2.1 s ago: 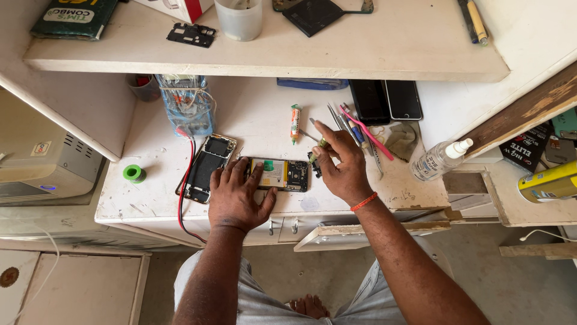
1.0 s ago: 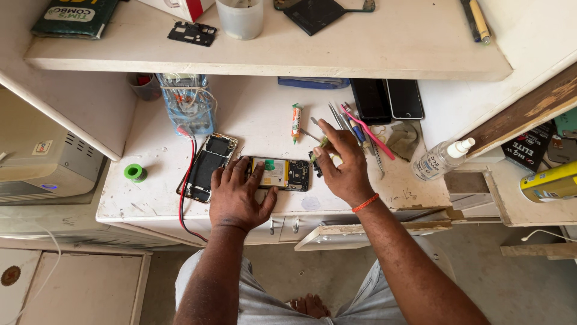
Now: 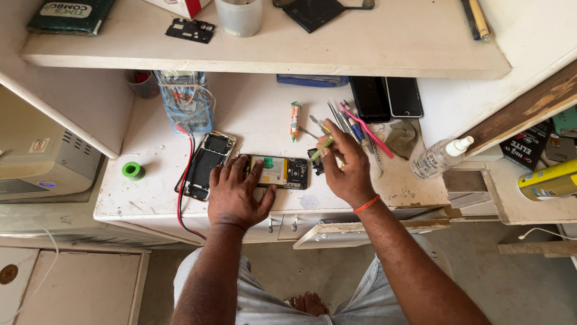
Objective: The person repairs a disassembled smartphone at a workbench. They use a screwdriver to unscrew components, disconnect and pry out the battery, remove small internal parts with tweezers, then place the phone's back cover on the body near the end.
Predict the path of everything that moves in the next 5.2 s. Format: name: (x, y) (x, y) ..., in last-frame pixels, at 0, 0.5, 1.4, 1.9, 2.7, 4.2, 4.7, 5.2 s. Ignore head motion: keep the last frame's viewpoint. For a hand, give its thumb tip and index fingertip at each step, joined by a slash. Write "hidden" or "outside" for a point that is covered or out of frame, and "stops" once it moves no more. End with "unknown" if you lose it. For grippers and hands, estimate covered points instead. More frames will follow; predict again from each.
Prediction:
lime green tweezers: (322, 148) (317, 148) (320, 149) (322, 148) (335, 162) (331, 170) stops
right hand: (321, 149)/(323, 123) (315, 149)/(314, 123) (322, 148)/(325, 121) (324, 146)/(330, 122) (334, 163)/(341, 163) (310, 174)/(292, 164) (298, 165)/(294, 164) (303, 163)/(298, 161)

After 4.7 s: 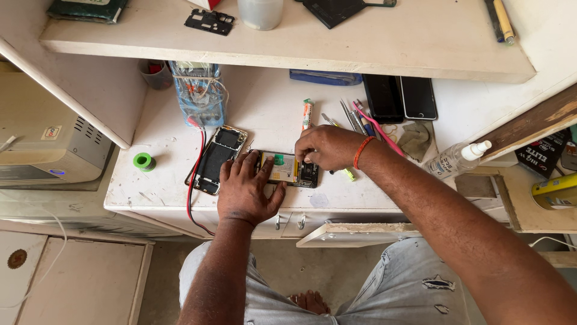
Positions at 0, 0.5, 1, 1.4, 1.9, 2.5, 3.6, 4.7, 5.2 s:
black motherboard cover plate: (308, 172) (312, 172) (335, 147) (338, 134) (316, 143) (307, 139) (303, 136) stops
left hand: (281, 184)/(269, 157) (281, 184)/(268, 157) (280, 184)/(268, 157) (280, 184)/(267, 158) (281, 184)/(265, 161) (282, 184)/(266, 161) (280, 184)/(265, 160) (268, 191)/(262, 160) (266, 189)/(262, 173)
right hand: (307, 163)/(303, 161) (312, 161)/(307, 158) (343, 133)/(338, 128) (347, 125)/(344, 121) (328, 138)/(326, 134) (317, 135)/(316, 131) (338, 176)/(342, 165) (306, 182)/(309, 171) (311, 164)/(308, 156)

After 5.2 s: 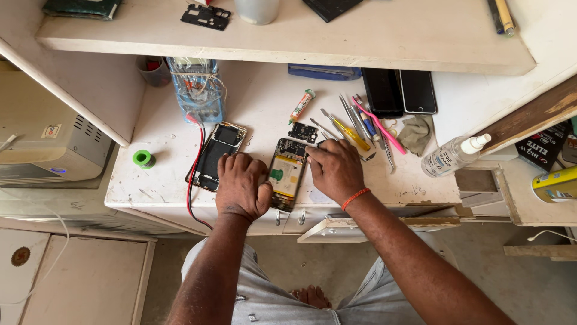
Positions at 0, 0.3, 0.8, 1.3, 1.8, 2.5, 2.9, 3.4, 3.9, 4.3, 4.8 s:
left hand: (267, 185)/(263, 169) (270, 188)/(265, 167) (279, 194)/(272, 157) (269, 186)/(264, 161) (269, 186)/(264, 159) (269, 186)/(264, 159) (268, 186)/(264, 158) (270, 186)/(265, 160) stops
right hand: (311, 160)/(308, 151) (312, 156)/(304, 150) (301, 166)/(304, 161) (305, 167)/(304, 162) stops

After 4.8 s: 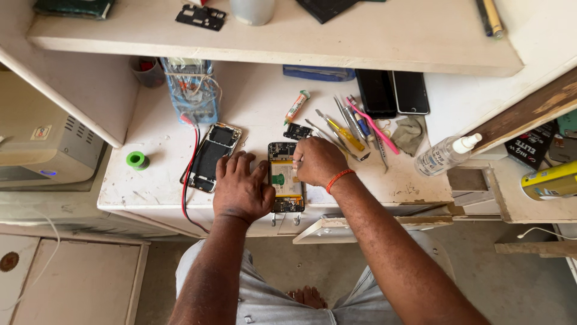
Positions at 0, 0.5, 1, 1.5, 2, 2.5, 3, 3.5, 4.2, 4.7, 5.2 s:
double-ended metal spudger: (326, 135) (326, 135) (326, 135) (326, 135) (326, 135) (332, 130) (373, 117) (345, 175) (327, 209) (322, 232) (329, 223)
left hand: (266, 187)/(264, 162) (264, 187)/(262, 162) (263, 187)/(261, 162) (262, 186)/(259, 159) (262, 188)/(258, 161) (263, 188)/(260, 160) (262, 187)/(258, 160) (261, 187)/(258, 161) (266, 186)/(258, 160) (283, 193)/(266, 155) (278, 196)/(270, 158)
right hand: (298, 170)/(300, 165) (294, 169)/(300, 160) (295, 166)/(293, 158) (348, 147)/(346, 142) (336, 145)/(338, 146) (335, 136)/(335, 137) (367, 123)/(366, 116) (325, 184)/(331, 176) (311, 210)/(313, 204) (312, 229)/(314, 224) (312, 215)/(314, 212)

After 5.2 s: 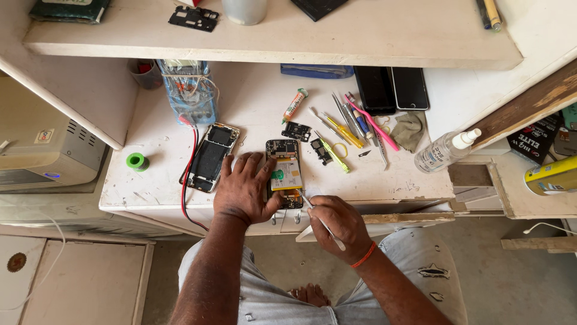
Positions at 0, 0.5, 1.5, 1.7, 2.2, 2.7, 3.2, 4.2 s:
white phone battery with yellow edges: (286, 174) (288, 172) (356, 142) (384, 136) (375, 142) stops
double-ended metal spudger: (322, 221) (336, 231) (386, 176) (412, 157) (395, 161) (323, 210) (318, 191) (335, 232)
left hand: (279, 194)/(270, 157) (274, 186)/(272, 155) (274, 187)/(265, 156) (270, 187)/(262, 156) stops
right hand: (312, 213)/(314, 210) (322, 212)/(315, 205) (367, 153)/(377, 155) (393, 141)/(403, 145) (382, 150)/(392, 147) (310, 199)/(311, 191) (307, 195)/(304, 189) (317, 217)/(318, 202)

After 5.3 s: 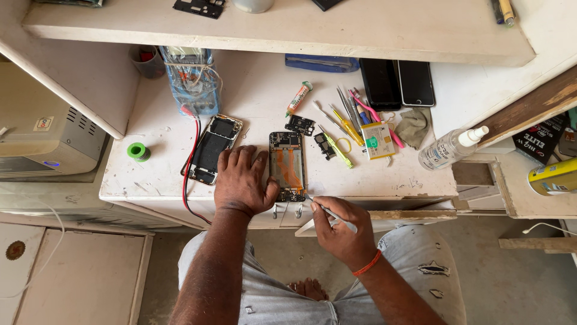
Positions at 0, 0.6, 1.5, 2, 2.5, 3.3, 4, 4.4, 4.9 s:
double-ended metal spudger: (332, 213) (347, 200) (345, 202) (338, 203) (346, 201) (347, 202) (335, 218) (335, 216) (343, 204)
right hand: (315, 205)/(316, 200) (328, 197)/(325, 194) (336, 196)/(329, 197) (335, 198)/(329, 199) (334, 198)/(325, 196) (331, 198)/(325, 194) (317, 205)/(315, 198) (318, 205)/(315, 199) (332, 202)/(327, 196)

